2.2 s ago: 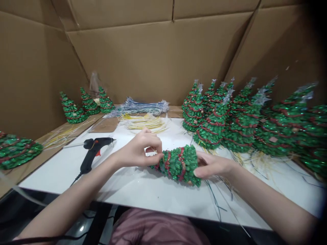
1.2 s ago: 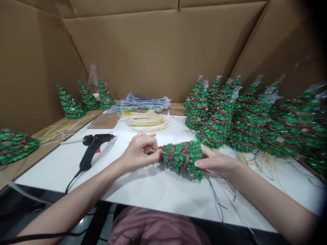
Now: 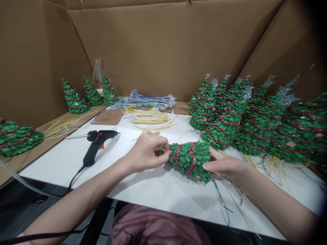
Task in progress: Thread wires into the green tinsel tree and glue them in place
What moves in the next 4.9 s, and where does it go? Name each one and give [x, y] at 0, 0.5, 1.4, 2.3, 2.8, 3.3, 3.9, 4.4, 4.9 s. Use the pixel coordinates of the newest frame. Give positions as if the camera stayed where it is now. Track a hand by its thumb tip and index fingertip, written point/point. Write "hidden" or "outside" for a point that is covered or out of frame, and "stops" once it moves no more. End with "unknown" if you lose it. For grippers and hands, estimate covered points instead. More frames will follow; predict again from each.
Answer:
yellow and white light wire: hidden hidden hidden hidden [162, 153] [163, 154] [162, 153] [167, 155] [223, 167]
left hand: [168, 151]/[166, 154] [167, 151]/[172, 151] [166, 152]/[171, 154] [168, 155]/[168, 156] [160, 151]/[158, 153] [169, 153]/[167, 155] [161, 153]/[162, 150] [166, 158]/[166, 151] [171, 155]/[169, 152]
right hand: [205, 167]/[192, 160] [204, 169]/[192, 163] [210, 165]/[209, 168] [213, 166]/[209, 166] unknown

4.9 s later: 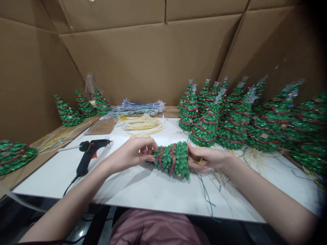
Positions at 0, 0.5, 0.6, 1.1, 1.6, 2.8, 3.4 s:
yellow and white light wire: [200, 162] [151, 156] [152, 156] [148, 157] [148, 157] [153, 155] [212, 168]
left hand: [156, 157]/[155, 154] [148, 158]/[149, 152] [148, 157]/[150, 153] [154, 164]/[154, 153] [142, 160]/[141, 159] [149, 151]/[150, 155] [149, 154]/[152, 156]
right hand: [186, 143]/[203, 162] [187, 141]/[193, 170] [187, 141]/[195, 168] [186, 156]/[188, 166] [185, 157]/[187, 164] [185, 160]/[189, 163] [180, 165]/[183, 163]

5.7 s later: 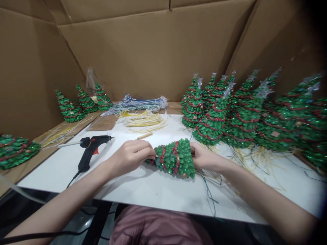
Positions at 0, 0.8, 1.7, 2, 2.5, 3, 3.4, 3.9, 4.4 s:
left hand: [151, 154]/[154, 157] [153, 155]/[154, 158] [151, 152]/[156, 158] [150, 151]/[153, 158] [149, 153]/[154, 158] [151, 158]/[154, 158] [152, 158]/[152, 157] [151, 155]/[154, 157] [151, 159]/[147, 161]
right hand: [179, 168]/[171, 159] [178, 169]/[166, 156] [181, 166]/[168, 157] [182, 165]/[167, 157] [177, 166]/[165, 156] [177, 167]/[165, 154] [177, 169]/[166, 157] [177, 169]/[165, 155] [177, 168]/[169, 159]

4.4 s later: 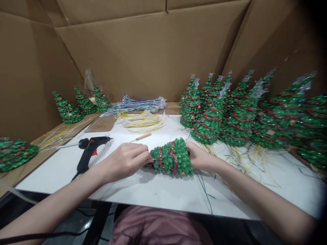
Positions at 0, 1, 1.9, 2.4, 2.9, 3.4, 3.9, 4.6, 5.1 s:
green Christmas tree with red garland: [171, 157] [172, 156] [171, 156] [172, 156] [172, 156] [171, 156] [169, 157] [167, 158] [165, 160]
left hand: [150, 158]/[146, 161] [154, 155]/[151, 160] [151, 158]/[153, 160] [153, 154]/[152, 159] [158, 154]/[151, 162] [150, 151]/[153, 159] [127, 165]/[133, 161] [91, 161]/[79, 159] [98, 154]/[98, 150]
right hand: [175, 167]/[167, 159] [179, 165]/[170, 161] [177, 166]/[173, 164] [177, 163]/[180, 163] [179, 160]/[181, 161] [178, 162]/[179, 163] [180, 163]/[182, 166] [177, 165]/[184, 165] [176, 169]/[179, 169]

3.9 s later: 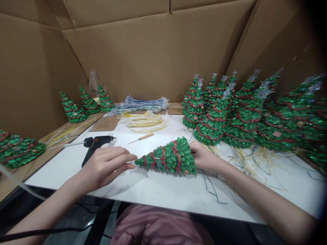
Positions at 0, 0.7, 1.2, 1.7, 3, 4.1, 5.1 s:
green Christmas tree with red garland: [172, 157] [169, 158] [167, 160] [166, 160] [162, 153] stops
black hot glue gun: [95, 146] [93, 147] [93, 145] [111, 182] [123, 173] stops
left hand: [130, 164]/[136, 160] [95, 160]/[84, 157] [102, 153]/[101, 149] [117, 187]/[116, 187] [119, 176]/[123, 176] [118, 176]/[120, 178] [117, 177]/[119, 180]
right hand: [183, 164]/[184, 166] [180, 165]/[187, 166] [178, 169]/[181, 169] [175, 169]/[181, 170] [169, 159]/[171, 163] stops

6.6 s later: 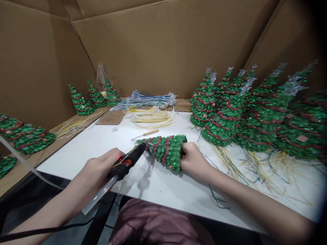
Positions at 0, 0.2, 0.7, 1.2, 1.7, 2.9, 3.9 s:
green Christmas tree with red garland: [167, 150] [167, 150] [167, 150] [167, 148] [166, 147] [168, 147] [178, 148]
black hot glue gun: [125, 164] [127, 165] [122, 166] [103, 139] [101, 140] stops
left hand: [119, 169]/[122, 168] [119, 170]/[125, 167] [119, 169]/[121, 169] [112, 145]/[106, 149] [110, 144]/[105, 137] [160, 132]/[167, 132] [164, 146]/[172, 134]
right hand: [174, 158]/[175, 162] [174, 158]/[175, 161] [174, 157]/[175, 160] [177, 155]/[180, 157] [175, 156]/[181, 159] [175, 155]/[179, 156] [182, 157]/[178, 154]

